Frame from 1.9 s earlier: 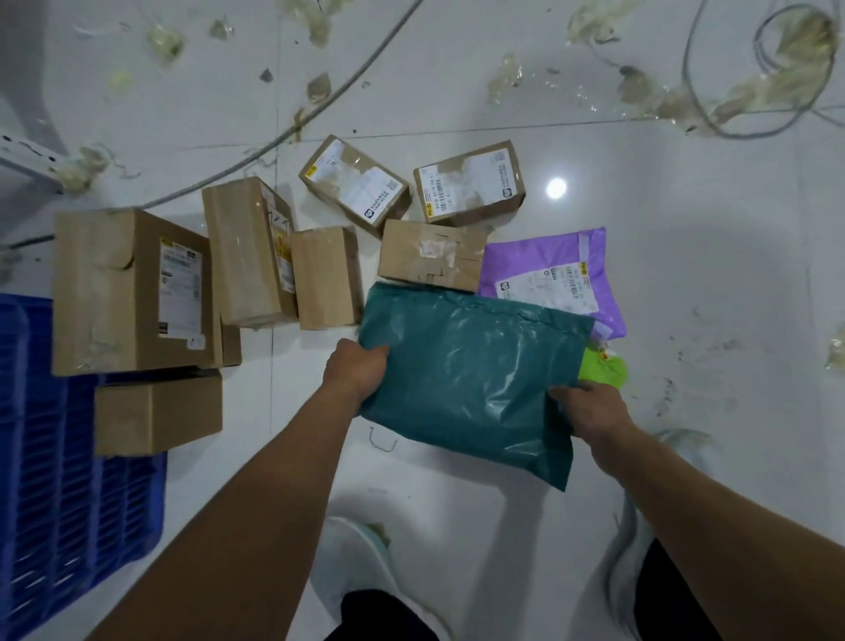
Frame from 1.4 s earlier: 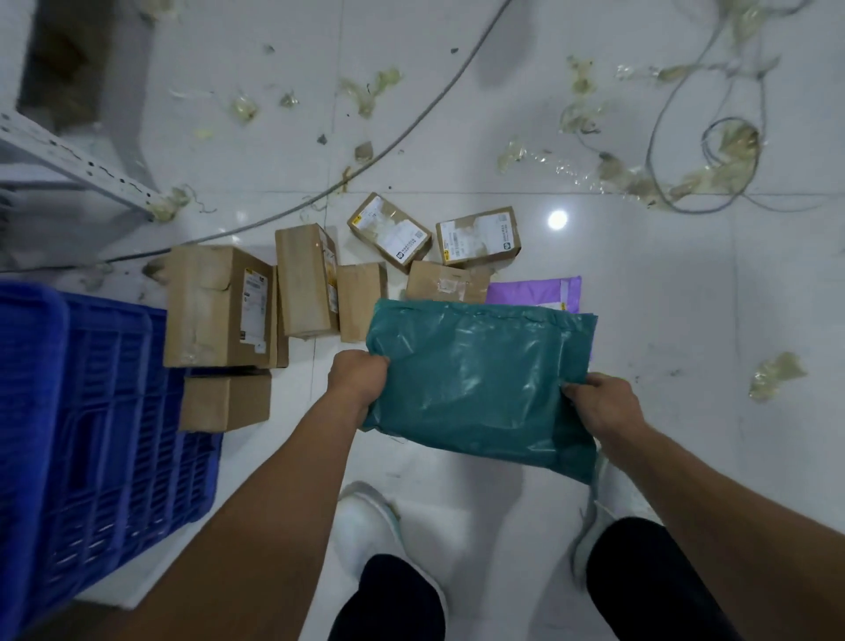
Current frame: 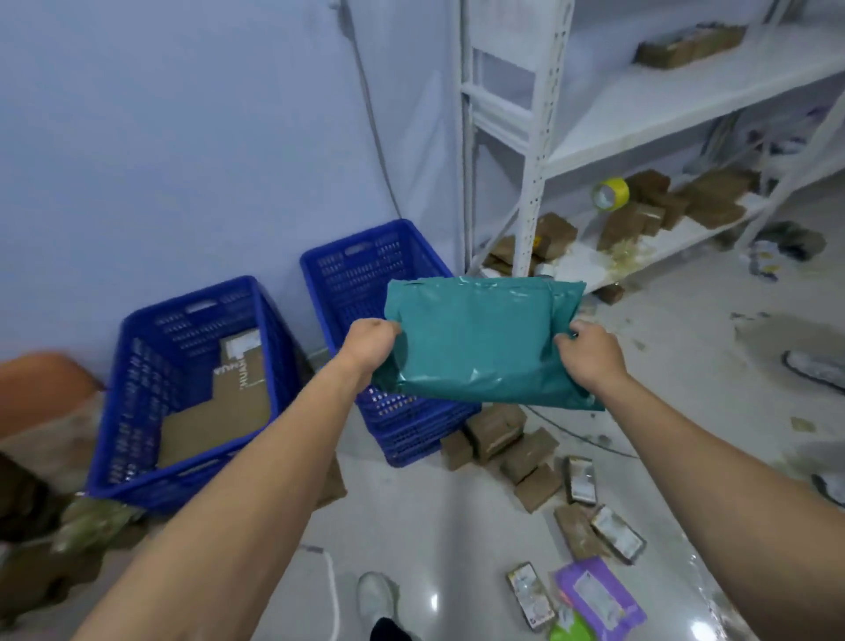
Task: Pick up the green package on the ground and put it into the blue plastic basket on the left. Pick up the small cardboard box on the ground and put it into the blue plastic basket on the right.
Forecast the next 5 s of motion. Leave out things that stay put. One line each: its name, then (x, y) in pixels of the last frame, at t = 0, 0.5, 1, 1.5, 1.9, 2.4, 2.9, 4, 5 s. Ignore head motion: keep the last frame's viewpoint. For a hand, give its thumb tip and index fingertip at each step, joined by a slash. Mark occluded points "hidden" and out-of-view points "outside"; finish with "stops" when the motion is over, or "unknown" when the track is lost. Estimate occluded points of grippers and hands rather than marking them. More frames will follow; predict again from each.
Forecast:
green plastic mailer package: (483, 341) (271, 332) (175, 340) (158, 356) (167, 371) (189, 422) (203, 439) (185, 429) (211, 427)
left hand: (398, 331)/(405, 338) (155, 350)/(179, 346) (77, 360)/(93, 361) (74, 390)/(74, 390) (89, 403)/(91, 401) (114, 446)/(124, 445) (143, 459)/(141, 454) (139, 454)/(160, 422) (345, 425)/(350, 415)
right hand: (558, 335)/(559, 345) (346, 306)/(349, 314) (245, 311)/(248, 320) (221, 321)/(219, 328) (220, 336)/(219, 345) (229, 396)/(231, 398) (231, 425)/(246, 423) (202, 423)/(219, 413) (416, 474)/(440, 463)

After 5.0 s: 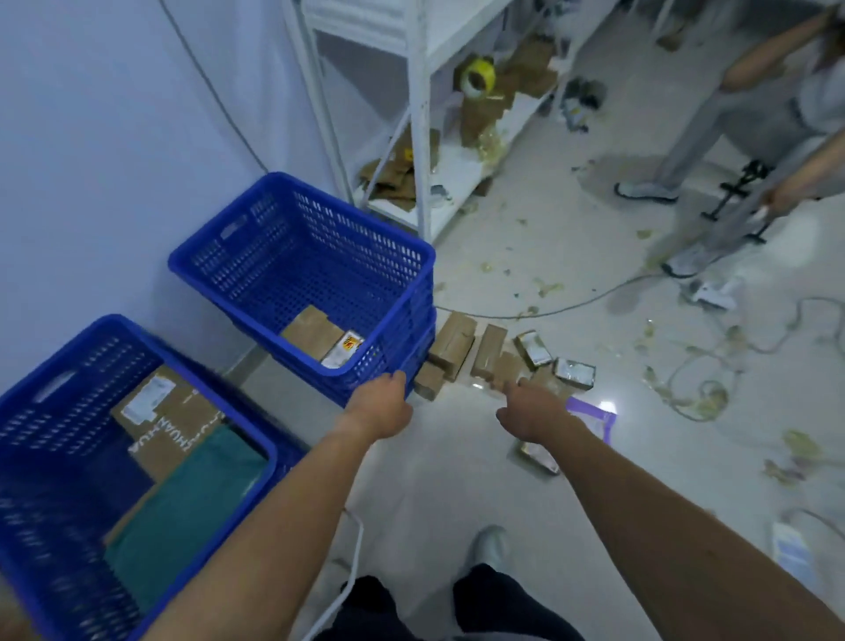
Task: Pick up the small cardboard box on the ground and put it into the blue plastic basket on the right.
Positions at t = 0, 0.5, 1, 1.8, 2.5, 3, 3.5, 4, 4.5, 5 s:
small box with red-stamped white label: (539, 457) (539, 457) (539, 457) (547, 458) (567, 438) (602, 414) (555, 358) (409, 368) (207, 451) (138, 441)
left hand: (403, 402)/(398, 391) (528, 393)/(517, 375) (558, 413)/(556, 398) (532, 461)/(543, 431) (553, 443)/(563, 413) (584, 425)/(592, 383) (549, 391)/(537, 330) (414, 414)/(370, 346) (218, 513)/(151, 449) (138, 495)/(78, 447)
right hand: (500, 407)/(507, 387) (615, 421)/(624, 408) (618, 455)/(629, 447) (556, 473)/(567, 451) (578, 454)/(589, 426) (626, 438)/(631, 394) (590, 382)/(580, 333) (459, 381)/(423, 327) (261, 455)/(218, 406) (175, 449)/(117, 401)

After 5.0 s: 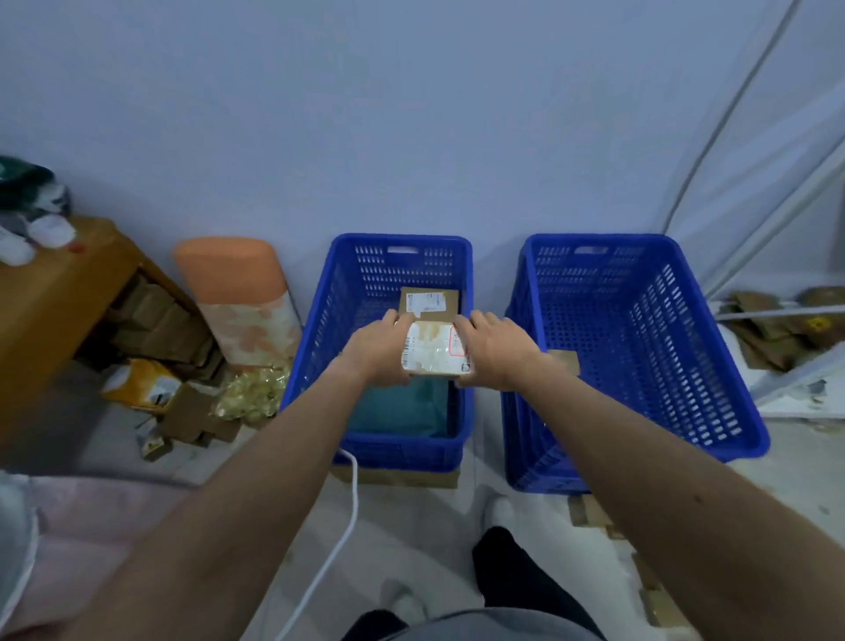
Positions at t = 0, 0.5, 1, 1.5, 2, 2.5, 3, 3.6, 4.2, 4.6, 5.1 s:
small box with red-stamped white label: (437, 349) (461, 300) (539, 297) (620, 322) (609, 395) (578, 432) (580, 433) (586, 428) (586, 428) hidden hidden
left hand: (410, 380)/(413, 320) (446, 327)/(438, 280) (519, 319)/(522, 278) (605, 344)/(596, 305) (602, 414)/(586, 380) (554, 441)/(556, 413) (557, 436)/(559, 412) (608, 401)/(595, 374) (651, 410)/(642, 381) (733, 506)/(730, 465) outside
right hand: (452, 379)/(455, 317) (476, 324)/(474, 275) (553, 321)/(561, 285) (635, 341)/(635, 301) (628, 413)/(618, 377) (600, 443)/(589, 413) (600, 442)/(591, 412) (649, 419)/(651, 407) (767, 502)/(774, 497) outside outside

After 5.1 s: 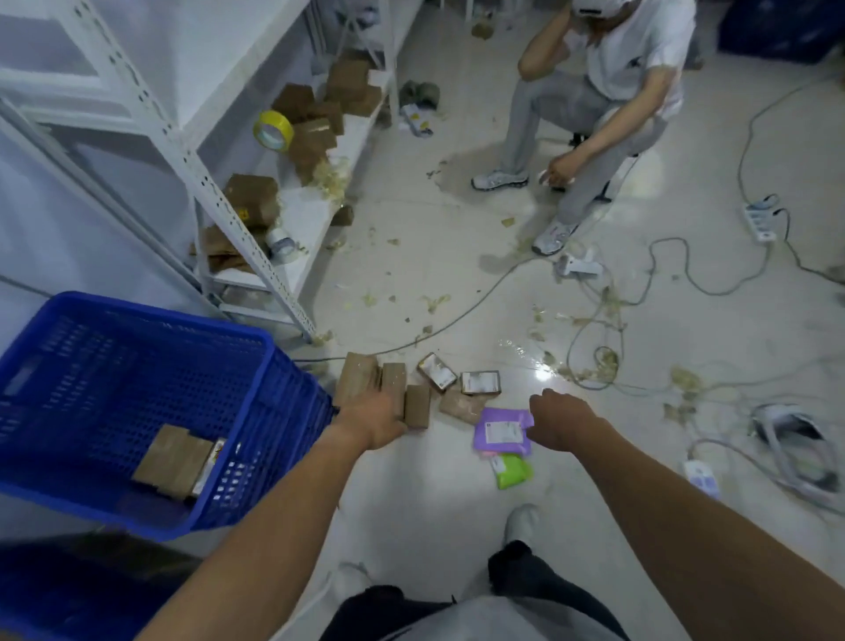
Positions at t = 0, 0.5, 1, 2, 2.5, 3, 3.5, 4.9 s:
small brown taped cardboard box: (462, 406) (462, 406) (462, 406) (468, 400) (473, 395) (433, 411) (279, 454) (174, 443)
left hand: (407, 423)/(391, 394) (463, 410)/(449, 389) (450, 410)/(457, 399) (451, 412)/(459, 386) (454, 414)/(456, 370) (432, 448)/(398, 398) (291, 498)/(232, 460) (172, 467)/(135, 462)
right hand: (529, 425)/(538, 409) (553, 418)/(558, 408) (492, 427)/(498, 412) (483, 422)/(483, 392) (496, 417)/(490, 373) (472, 420)/(437, 375) (318, 461)/(262, 413) (200, 433)/(150, 422)

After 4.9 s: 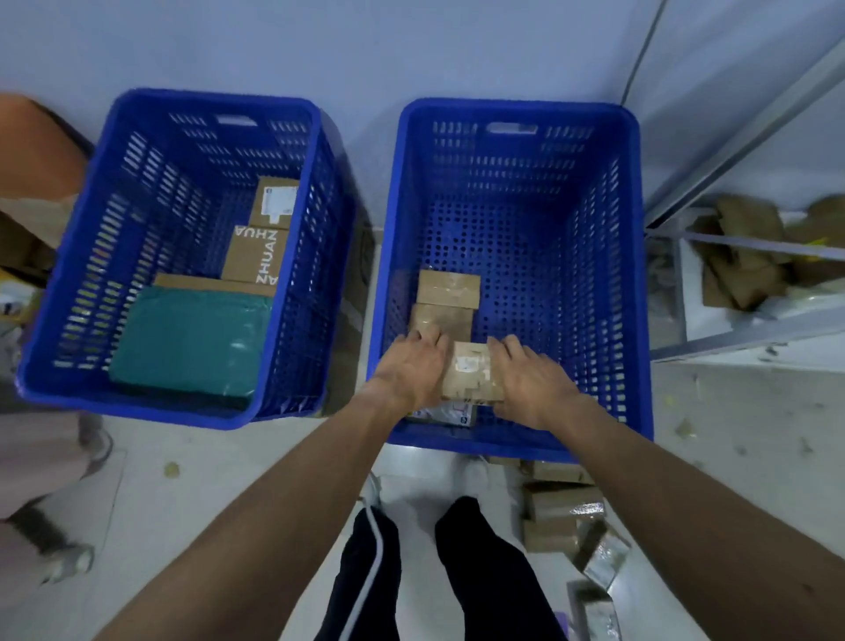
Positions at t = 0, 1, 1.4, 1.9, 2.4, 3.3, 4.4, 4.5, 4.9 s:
small brown taped cardboard box: (470, 371) (452, 362) (457, 354) (451, 356) stops
left hand: (443, 392)/(442, 341) (424, 367)/(431, 335) (428, 373)/(437, 326) (431, 412)/(441, 363) (432, 516)/(456, 454) outside outside outside (584, 613)/(626, 620)
right hand: (488, 408)/(490, 334) (478, 374)/(468, 341) (484, 379)/(485, 347) (509, 436)/(520, 411) outside/(593, 610) outside outside outside outside

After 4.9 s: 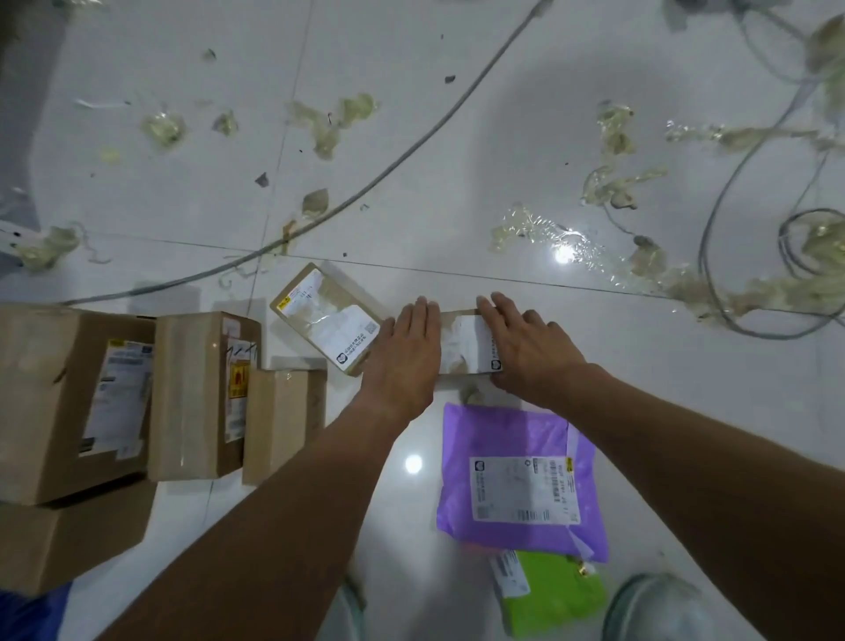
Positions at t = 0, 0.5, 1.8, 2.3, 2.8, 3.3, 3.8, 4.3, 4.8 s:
small cardboard box with white label: (463, 344) (484, 350) hidden hidden hidden hidden hidden hidden outside
left hand: (424, 375)/(427, 299) (424, 397)/(433, 301) unknown
right hand: (489, 372)/(483, 291) (532, 391)/(514, 294) unknown

